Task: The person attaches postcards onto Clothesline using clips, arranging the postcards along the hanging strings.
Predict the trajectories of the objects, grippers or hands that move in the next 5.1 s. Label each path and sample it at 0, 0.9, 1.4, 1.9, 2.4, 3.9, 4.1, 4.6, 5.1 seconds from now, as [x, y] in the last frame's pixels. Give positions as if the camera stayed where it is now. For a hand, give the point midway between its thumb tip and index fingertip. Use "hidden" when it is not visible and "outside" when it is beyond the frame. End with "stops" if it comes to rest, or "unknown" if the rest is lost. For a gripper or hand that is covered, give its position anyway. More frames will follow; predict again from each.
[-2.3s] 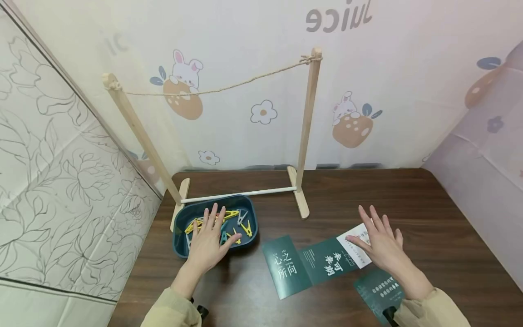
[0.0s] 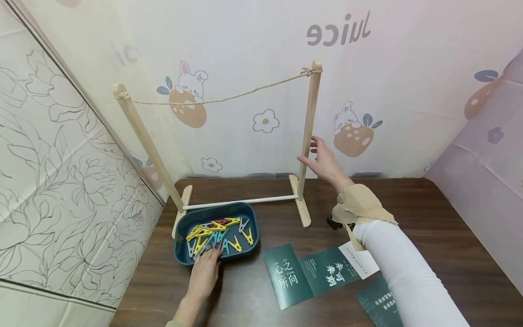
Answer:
wooden clothesline stand: [308, 135] [310, 136] [312, 136] [320, 136] [328, 137] [359, 136] [363, 136] [373, 136] [384, 136]
dark blue tray of clips: [217, 233] [217, 233] [217, 234] [221, 234] [226, 233] [250, 230] [253, 230] [260, 229] [265, 229]
left hand: [228, 259] [227, 259] [226, 258] [228, 259] [231, 259] [256, 254] [258, 254] [266, 254] [271, 253]
right hand: [314, 146] [315, 142] [319, 141] [327, 143] [335, 145] [362, 146] [367, 146] [376, 147] [386, 148]

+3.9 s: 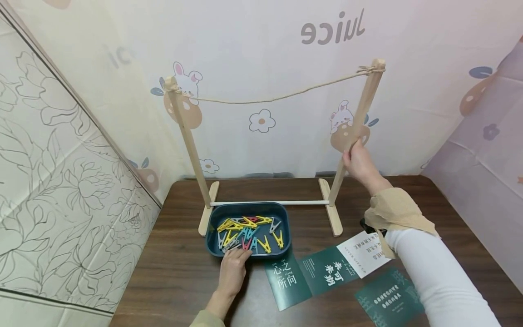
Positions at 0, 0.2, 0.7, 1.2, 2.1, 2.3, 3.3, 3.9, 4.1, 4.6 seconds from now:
wooden clothesline stand: [355, 134] [359, 134] [369, 134] [380, 134] [383, 135] stops
dark blue tray of clips: [248, 231] [251, 231] [257, 230] [262, 230] stops
left hand: [253, 256] [256, 255] [263, 255] [268, 254] [271, 253] [274, 253] [266, 237] [266, 227] [266, 225] [268, 222]
right hand: [359, 145] [363, 145] [373, 146] [382, 146] [387, 146] [387, 147] [389, 151] [378, 179] [365, 194] [339, 223]

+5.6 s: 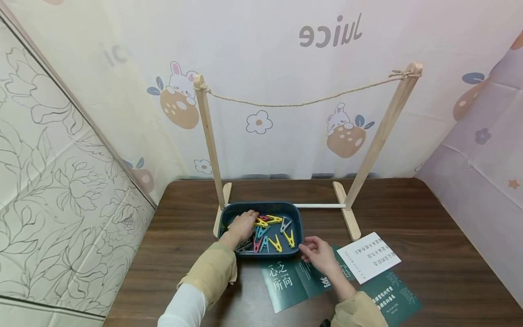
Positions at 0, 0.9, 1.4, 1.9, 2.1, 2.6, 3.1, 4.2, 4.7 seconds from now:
yellow clip: hidden hidden hidden [262, 226] [263, 226] [263, 229] [264, 230] [263, 237] [263, 240]
left hand: [265, 222] [263, 224] [264, 226] [268, 228] [269, 227] [271, 229] [274, 231] [272, 238] [271, 242]
right hand: [311, 244] [309, 246] [310, 246] [309, 246] [311, 247] [332, 248] [362, 251] [397, 258] [396, 261]

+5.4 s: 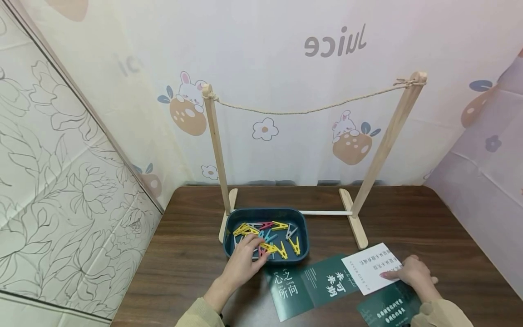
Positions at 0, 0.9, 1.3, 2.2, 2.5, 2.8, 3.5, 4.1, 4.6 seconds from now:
white postcard: [373, 268] [372, 263] [370, 258] [356, 240] [345, 231] [334, 224] [314, 206] [298, 190] [276, 180]
yellow clip: [268, 247] [265, 244] [261, 240] [245, 223] [241, 216] [236, 205] [230, 184] [223, 164] [223, 147]
left hand: [276, 250] [272, 246] [269, 242] [253, 227] [249, 217] [244, 205] [238, 182] [231, 160] [231, 143]
right hand: [406, 274] [403, 262] [399, 251] [380, 226] [368, 218] [356, 209] [334, 191] [316, 173] [294, 161]

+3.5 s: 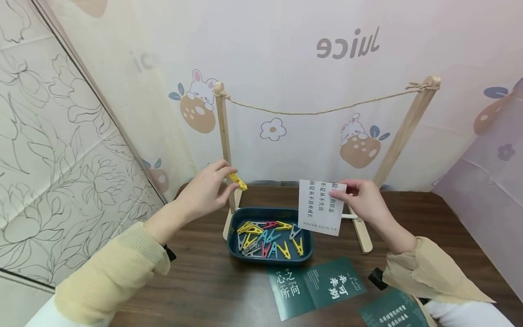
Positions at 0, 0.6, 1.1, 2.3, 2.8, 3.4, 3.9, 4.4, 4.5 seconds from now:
white postcard: [321, 207] [306, 190] [285, 179] [257, 154] [247, 144] [244, 134] stops
yellow clip: [238, 182] [233, 161] [233, 145] [228, 109] [225, 94] [231, 89] [237, 90] [240, 95] [240, 96]
left hand: [246, 180] [240, 157] [241, 141] [236, 103] [235, 89] [238, 82] [242, 81] [249, 83] [249, 84]
right hand: [342, 193] [324, 174] [302, 162] [269, 136] [261, 127] [258, 118] stops

